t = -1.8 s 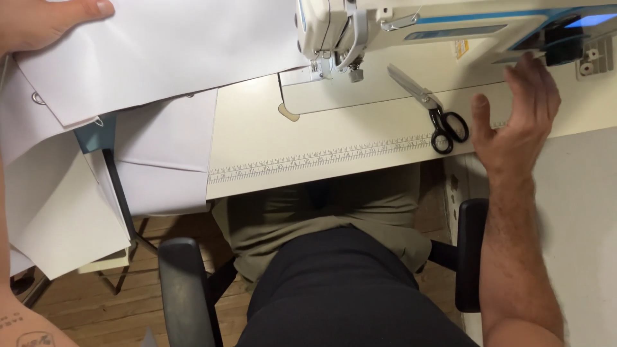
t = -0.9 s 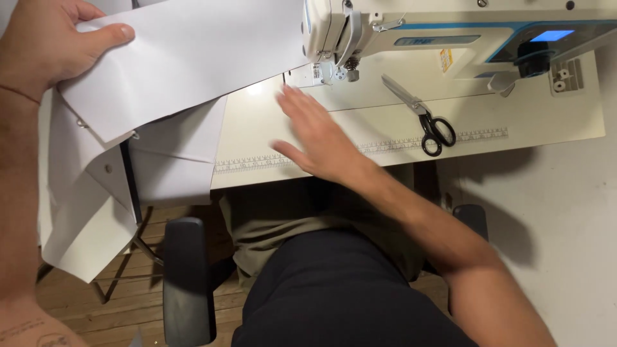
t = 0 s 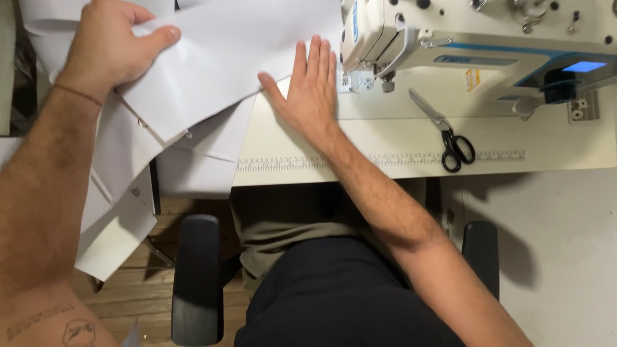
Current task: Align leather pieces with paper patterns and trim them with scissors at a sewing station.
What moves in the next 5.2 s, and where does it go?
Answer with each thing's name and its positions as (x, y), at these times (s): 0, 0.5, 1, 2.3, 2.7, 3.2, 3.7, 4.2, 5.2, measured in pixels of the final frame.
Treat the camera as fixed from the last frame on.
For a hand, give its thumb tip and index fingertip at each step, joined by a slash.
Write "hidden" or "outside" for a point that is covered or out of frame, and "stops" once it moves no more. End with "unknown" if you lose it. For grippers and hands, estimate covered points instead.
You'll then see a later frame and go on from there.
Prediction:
wide white leather panel with eyelet end: (231, 58) (224, 39) (237, 12) (229, 18) stops
plain white leather strip: hidden hidden hidden hidden (263, 215) (325, 177) (350, 158) (406, 158) (252, 276)
black and white leather strip with eyelets: hidden hidden outside outside outside outside (105, 201) (215, 148) (372, 221)
left hand: (177, 30)/(156, 25) (176, 3)/outside (196, 6)/outside outside (35, 269)/(67, 271) outside (219, 213)/(198, 225) (261, 172)/(265, 161) (317, 189)/(302, 188)
right hand: (263, 74)/(304, 39) (258, 39)/(298, 11) (254, 80)/(264, 40) (197, 171)/(179, 104) (274, 213)/(266, 184) (350, 151)/(346, 122) (398, 138)/(400, 117) (452, 142)/(455, 115) (446, 211)/(420, 178)

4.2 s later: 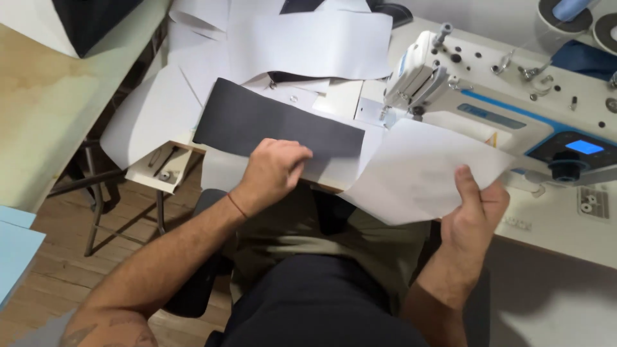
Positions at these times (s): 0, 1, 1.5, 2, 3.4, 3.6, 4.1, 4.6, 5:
plain white leather strip: (424, 173) (281, 205) (386, 152) (308, 239) (135, 245) (155, 206) (300, 180) (322, 146) (305, 150)
black and white leather strip with eyelets: (275, 125) (389, 190) (374, 203) (370, 202) (336, 153) (255, 113) (302, 151) (285, 169) (308, 189)
left hand: (301, 159)/(308, 150) (351, 159)/(339, 156) (342, 164)/(341, 155) (336, 173)/(334, 173) (254, 103)/(265, 84) (224, 45)/(217, 36) (260, 120)/(251, 113) (236, 141)/(252, 131) (244, 151)/(267, 157)
right hand: (464, 164)/(470, 148) (449, 196)/(434, 165) (425, 186)/(417, 173) (430, 189)/(418, 182) (506, 192)/(493, 186) (384, 178)/(379, 177) (389, 176)/(388, 175) (419, 170)/(422, 170) (399, 181)/(399, 172)

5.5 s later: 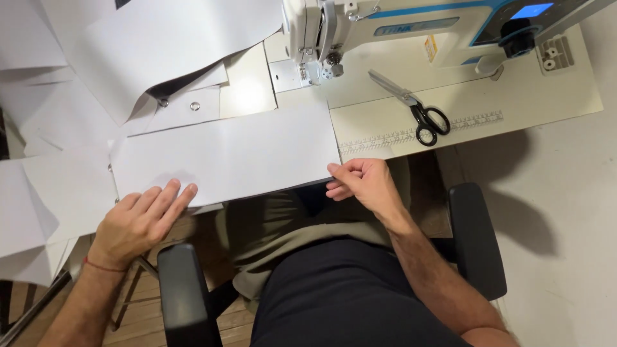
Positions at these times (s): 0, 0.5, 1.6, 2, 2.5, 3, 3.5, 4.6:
plain white leather strip: (227, 156) (204, 150) (207, 142) (203, 143) (199, 139) (185, 135) (181, 126) (178, 124)
black and white leather strip with eyelets: (280, 188) (261, 188) (187, 113) (184, 116) (264, 183) (251, 178) (236, 166) (215, 170)
left hand: (190, 207)/(194, 184) (300, 108)/(291, 87) (309, 98)/(304, 94) (311, 99)/(306, 91) (295, 92)/(293, 92) (281, 86)/(285, 84) (277, 70)/(281, 68) (290, 85)/(281, 68)
right hand: (329, 165)/(331, 180) (325, 164)/(326, 171) (329, 162)/(328, 167) (329, 159)/(336, 149) (329, 157)/(337, 149) (319, 146)/(324, 132) (313, 132)/(323, 123) (311, 133)/(324, 127)

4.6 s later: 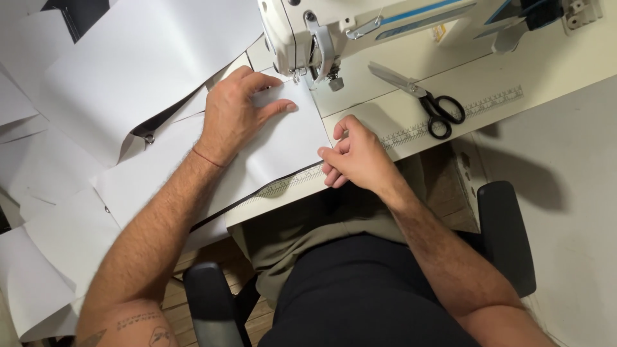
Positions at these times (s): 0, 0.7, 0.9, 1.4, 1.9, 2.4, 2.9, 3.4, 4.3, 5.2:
plain white leather strip: (178, 169) (179, 159) (178, 159) (171, 156) (167, 155) (168, 152) (167, 152) (161, 143) (149, 114) (133, 95)
black and white leather strip with eyelets: (227, 208) (236, 201) (235, 201) (228, 201) (225, 199) (225, 198) (223, 198) (216, 190) (205, 166) (197, 145)
left hand: (289, 101)/(276, 84) (293, 110)/(279, 81) (293, 110)/(279, 82) (289, 105)/(273, 79) (287, 111)/(276, 80) (287, 105)/(277, 82) (285, 100)/(274, 80) (282, 94)/(269, 62) (272, 64)/(257, 33) (262, 36)/(245, 1)
right hand: (320, 151)/(332, 140) (468, 74)/(486, 55) (463, 85)/(481, 54) (469, 83)/(469, 68) (466, 82)/(465, 70) (321, 193)/(317, 137) (308, 200)/(305, 141) (304, 195)/(304, 129) (296, 172)/(299, 104) (450, 77)/(477, 50)

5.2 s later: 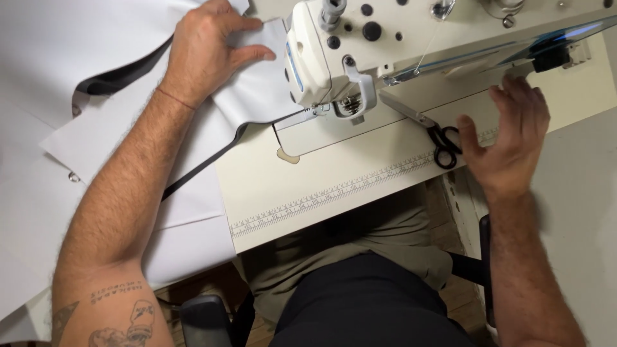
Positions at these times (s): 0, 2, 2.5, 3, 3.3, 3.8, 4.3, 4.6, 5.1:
black-handled scissors: (431, 128) (434, 133) (424, 160) (287, 177) (269, 146) (265, 125) (263, 129) (269, 139) (352, 221)
plain white leather strip: (130, 116) (136, 124) (155, 113) (176, 100) (190, 92) (183, 93) (186, 96) (188, 95) (189, 160)
black and white leather strip with eyelets: (198, 169) (217, 149) (202, 161) (184, 174) (172, 183) (166, 186) (166, 188) (167, 189) (118, 214)
left hand: (272, 59)/(255, 22) (240, 11)/(216, 5) unknown
right hand: (461, 113)/(488, 90) (450, 164)/(458, 145) (426, 190)/(440, 190) (326, 191)/(308, 232) (311, 148)/(276, 195) (297, 121)/(271, 168) (293, 125)/(273, 171) (294, 139)/(280, 181) (349, 265)/(346, 255)

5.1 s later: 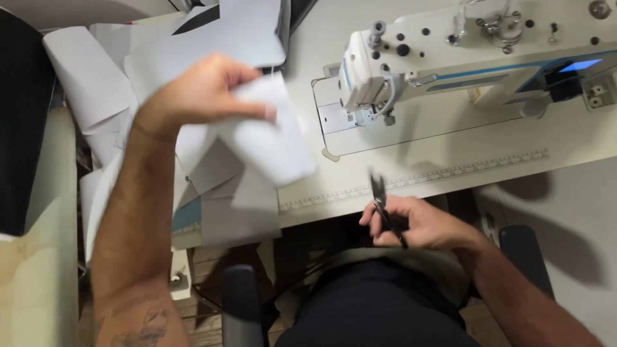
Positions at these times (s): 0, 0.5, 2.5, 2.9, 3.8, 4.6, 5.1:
black-handled scissors: (381, 207) (354, 173) (273, 170) (212, 186) (222, 192) (222, 192) hidden
plain white leather strip: (265, 130) (242, 193) hidden outside (339, 242) (459, 159) (490, 166)
black and white leather strip with eyelets: (212, 159) (214, 121) hidden outside (253, 336) (303, 237) (285, 184)
left hand: (275, 117)/(270, 107) (264, 189)/(250, 156) unknown
right hand: (374, 246)/(373, 238) (358, 196)/(392, 195) (289, 185)/(296, 173) (242, 198)/(238, 185) (405, 165)/(414, 152) (521, 186)/(514, 202) (543, 197)/(533, 178)

